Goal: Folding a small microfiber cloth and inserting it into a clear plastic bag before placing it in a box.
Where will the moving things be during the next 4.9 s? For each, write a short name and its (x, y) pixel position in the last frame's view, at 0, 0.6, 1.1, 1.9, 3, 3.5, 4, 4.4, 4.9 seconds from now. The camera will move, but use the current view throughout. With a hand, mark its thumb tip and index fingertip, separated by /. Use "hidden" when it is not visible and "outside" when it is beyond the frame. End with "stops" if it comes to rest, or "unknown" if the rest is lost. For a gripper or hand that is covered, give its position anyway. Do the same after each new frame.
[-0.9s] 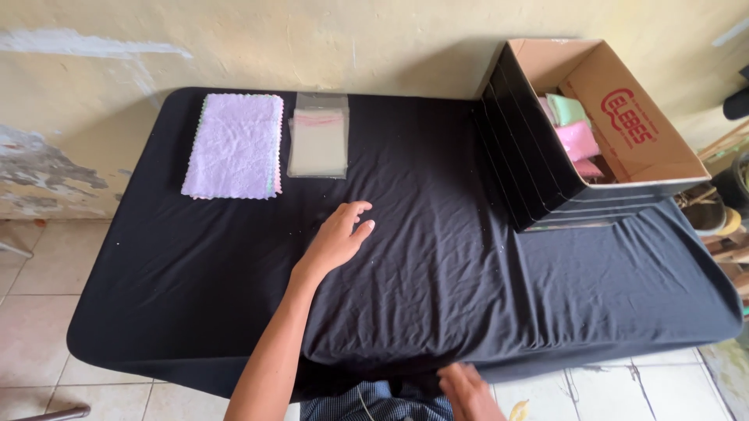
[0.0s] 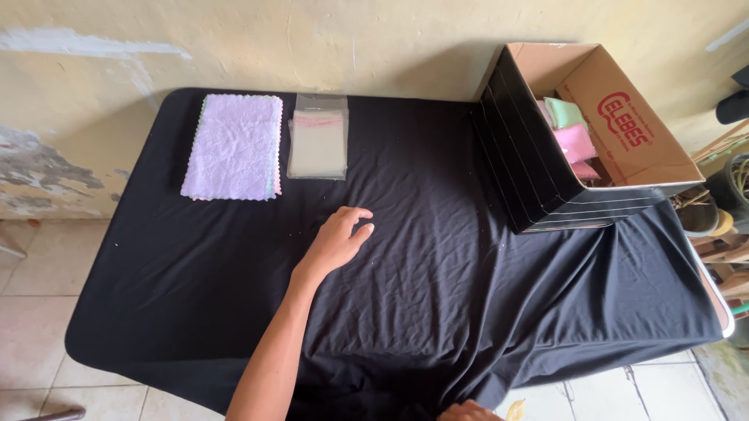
lavender microfiber cloth: (233, 146) (233, 146) (233, 146) (233, 146) (233, 146) (239, 144) (239, 144) (253, 149) (350, 192)
left hand: (369, 227)/(370, 217) (366, 228)/(371, 221) (364, 229)/(370, 223) (361, 199)/(361, 194) (368, 201)/(364, 197) (369, 202)/(365, 198) (357, 187)/(348, 180) (320, 177)/(319, 169) (273, 166)/(316, 162)

